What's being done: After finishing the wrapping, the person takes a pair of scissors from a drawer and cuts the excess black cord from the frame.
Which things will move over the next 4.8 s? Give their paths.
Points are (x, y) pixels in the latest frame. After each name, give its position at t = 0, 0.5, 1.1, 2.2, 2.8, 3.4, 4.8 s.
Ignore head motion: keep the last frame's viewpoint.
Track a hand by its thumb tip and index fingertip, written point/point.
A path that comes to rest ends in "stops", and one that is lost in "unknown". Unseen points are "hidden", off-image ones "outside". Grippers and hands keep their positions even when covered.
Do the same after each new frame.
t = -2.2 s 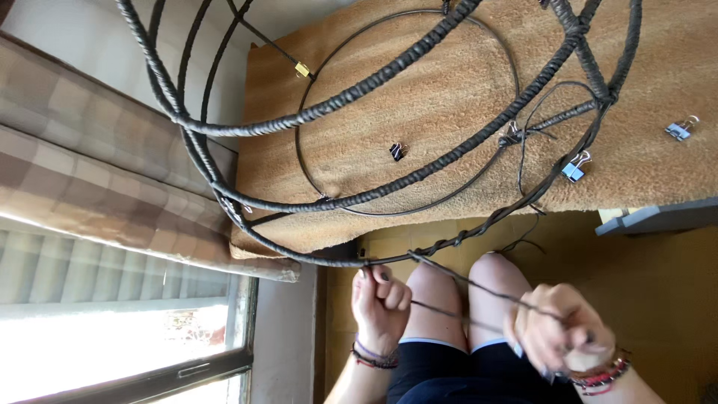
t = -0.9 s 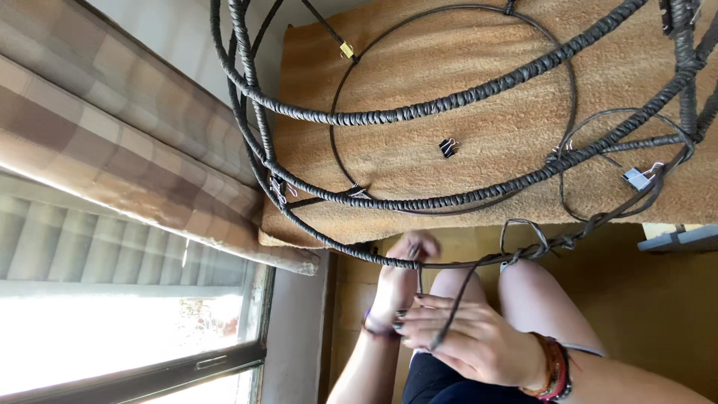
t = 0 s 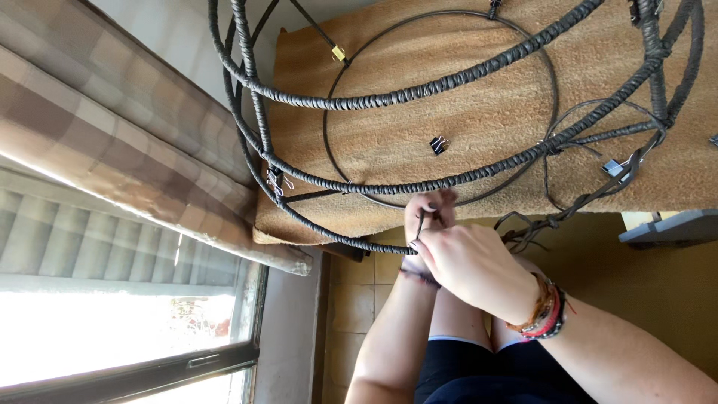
black cord: (422, 222) (443, 268) (486, 271) (440, 266) (440, 244) (446, 242) (512, 209)
black binder clip: (438, 145) (438, 145) (438, 145) (438, 145) (438, 145) (441, 287) (398, 242)
left hand: (427, 201)/(435, 207) (407, 268)/(422, 256) (414, 256)/(425, 259) (418, 268)/(430, 253) (405, 248)/(416, 264) (409, 251)/(422, 259) (388, 265)/(377, 250)
right hand: (425, 245)/(437, 256) (449, 301)/(445, 307) (487, 319)/(474, 315) (430, 287)/(424, 281) (446, 186)/(451, 179) (446, 293)/(452, 295) (632, 137)/(624, 147)

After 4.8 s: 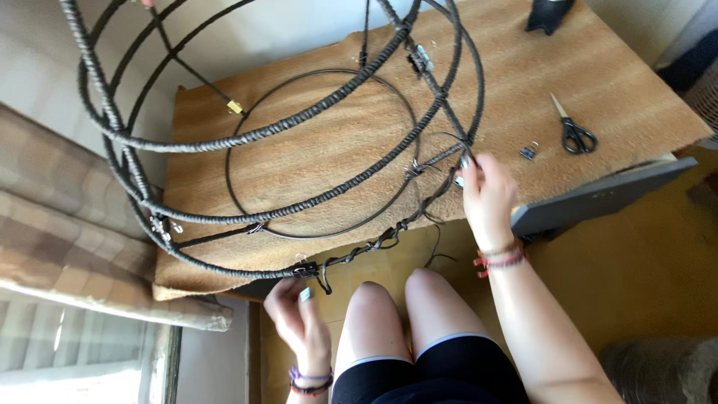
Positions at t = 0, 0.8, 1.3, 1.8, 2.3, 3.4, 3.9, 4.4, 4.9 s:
black cord: (402, 227) (394, 236) (400, 243) (407, 225) (391, 244) (450, 189) (426, 269) (416, 238) (409, 246)
left hand: (302, 295)/(291, 282) (299, 342)/(338, 333) (367, 338)/(389, 282) (408, 314)/(423, 303) (414, 357)/(422, 366) (467, 203)/(456, 168) (485, 339)/(504, 332) (471, 353)/(462, 314) (419, 293)/(415, 265)
right hand: (470, 160)/(468, 168) (455, 297)/(445, 295) (429, 333)/(425, 337) (452, 162)/(463, 155) (458, 340)/(387, 343) (442, 331)/(415, 318) (561, 246)/(471, 242) (418, 201)/(442, 225) (434, 333)/(426, 323)

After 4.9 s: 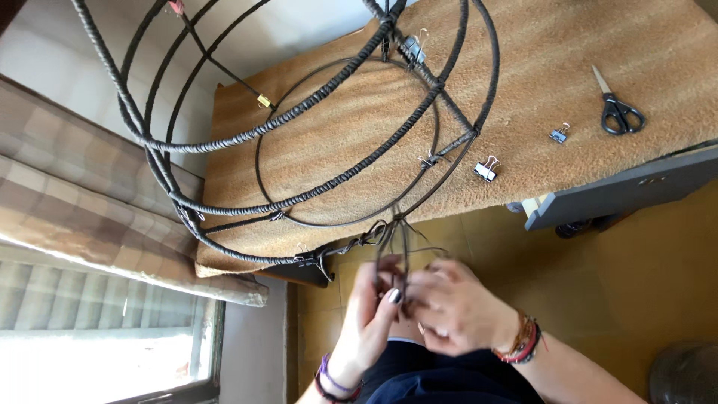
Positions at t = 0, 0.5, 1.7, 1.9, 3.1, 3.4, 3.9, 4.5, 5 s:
black cord: (395, 241) (386, 237) (395, 231) (461, 302) (406, 236) (425, 257) (414, 273) (380, 248) (411, 255)
left hand: (395, 289)/(398, 261) (409, 340)/(423, 288) (401, 351)/(423, 358) (385, 348)/(406, 355) (400, 262)/(395, 257) (389, 285)/(402, 273) (402, 330)/(401, 335) (376, 321)/(390, 295) (392, 333)/(401, 330)
right hand: (418, 328)/(410, 317) (425, 304)/(412, 293) (432, 295)/(401, 275) (456, 259)/(439, 266) (420, 263)/(404, 252) (453, 246)/(404, 251) (419, 292)/(395, 263) (423, 287)/(404, 309) (435, 282)/(403, 272)

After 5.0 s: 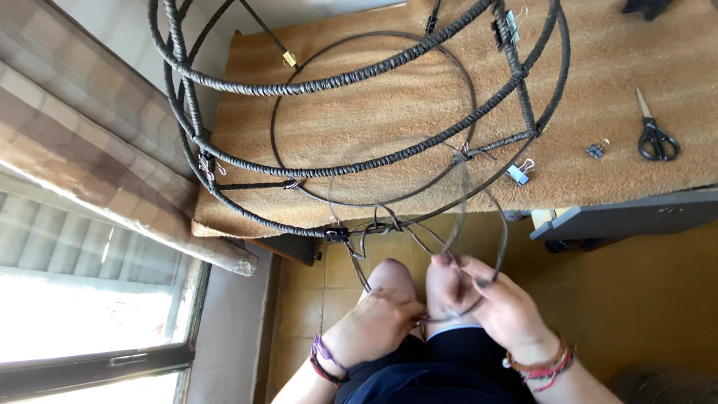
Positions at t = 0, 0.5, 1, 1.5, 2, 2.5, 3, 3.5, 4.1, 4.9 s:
black cord: (449, 247) (449, 252) (464, 223) (477, 288) (429, 260) (428, 234) (428, 235) (448, 241) (468, 234) (389, 270)
left hand: (415, 322)/(423, 320) (408, 335)/(418, 341) (473, 246)/(440, 209) (460, 292)/(464, 257) (435, 305)/(439, 287) (391, 272)/(417, 267) (418, 317)/(430, 327) (430, 316)/(420, 329) (422, 278)/(426, 264) (369, 268)/(365, 241)
right hand: (479, 277)/(438, 263) (501, 314)/(446, 276) (460, 334)/(452, 308) (538, 238)/(511, 231) (446, 283)/(433, 281) (440, 321)/(417, 301) (459, 321)/(437, 268) (507, 310)/(439, 266) (471, 291)/(459, 303) (418, 315)/(407, 320)

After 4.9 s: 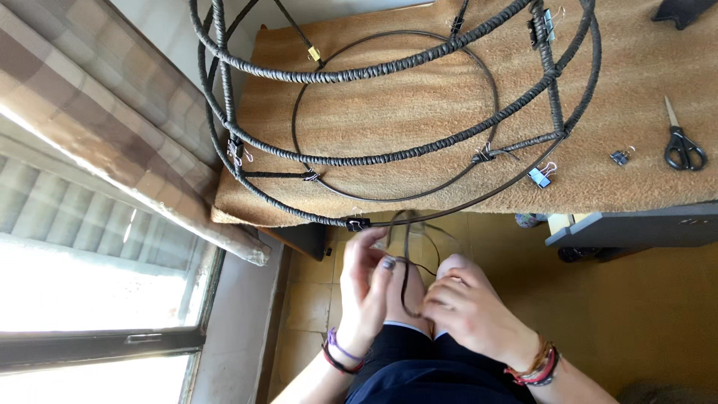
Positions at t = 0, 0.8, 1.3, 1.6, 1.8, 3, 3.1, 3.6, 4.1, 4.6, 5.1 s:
black cord: (406, 264) (470, 253) (476, 258) (381, 234) (448, 240) (380, 287) (379, 295) (377, 270) (370, 179) (384, 261) (384, 267)
black binder clip: (358, 224) (358, 224) (358, 224) (358, 224) (358, 224) (358, 224) (353, 225) (412, 198) (425, 142) stops
left hand: (387, 260)/(385, 233) (422, 316)/(427, 323) (441, 336)/(439, 335) (419, 289)/(431, 309) (420, 330)/(427, 328) (369, 249)/(369, 227) (366, 241)/(379, 254) (372, 244)/(383, 261) (363, 190)/(374, 166) (359, 240)/(368, 231) (372, 231)/(388, 240)
right hand: (433, 310)/(421, 314) (440, 297)/(419, 278) (515, 286)/(444, 260) (448, 336)/(422, 291) (485, 272)/(470, 289) (362, 233)/(359, 200) (353, 231)/(356, 215) (414, 201)/(410, 186) (376, 218)/(378, 199) (373, 315)/(364, 311) (396, 312)/(387, 308)

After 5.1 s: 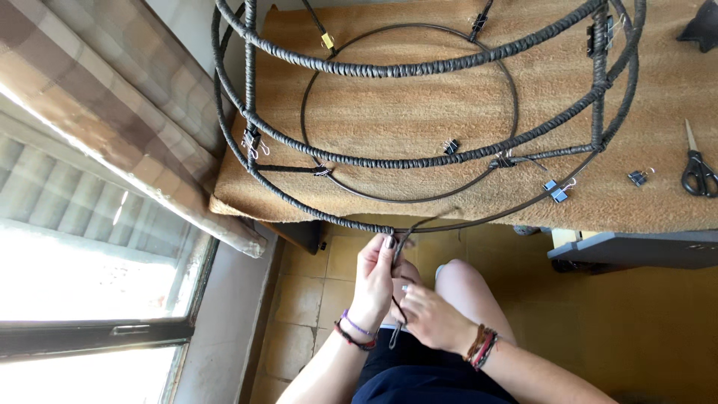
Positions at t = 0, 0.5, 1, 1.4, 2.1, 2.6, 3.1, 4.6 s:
black cord: (398, 275) (432, 282) (388, 256) (353, 275) (334, 240) (402, 250) (416, 241) (386, 233)
left hand: (391, 238)/(408, 249) (362, 240)/(382, 240) (365, 244)/(384, 254) (359, 251)/(377, 262) (392, 251)/(378, 261) (386, 245)/(371, 262) (376, 239)/(372, 265) (388, 198)/(393, 222)
right hand: (405, 321)/(396, 316) (428, 333)/(416, 290) (408, 232)/(402, 217) (368, 254)/(360, 244) (369, 258)/(364, 238) (413, 290)/(424, 296) (465, 262)/(450, 252) (435, 234)/(411, 222)

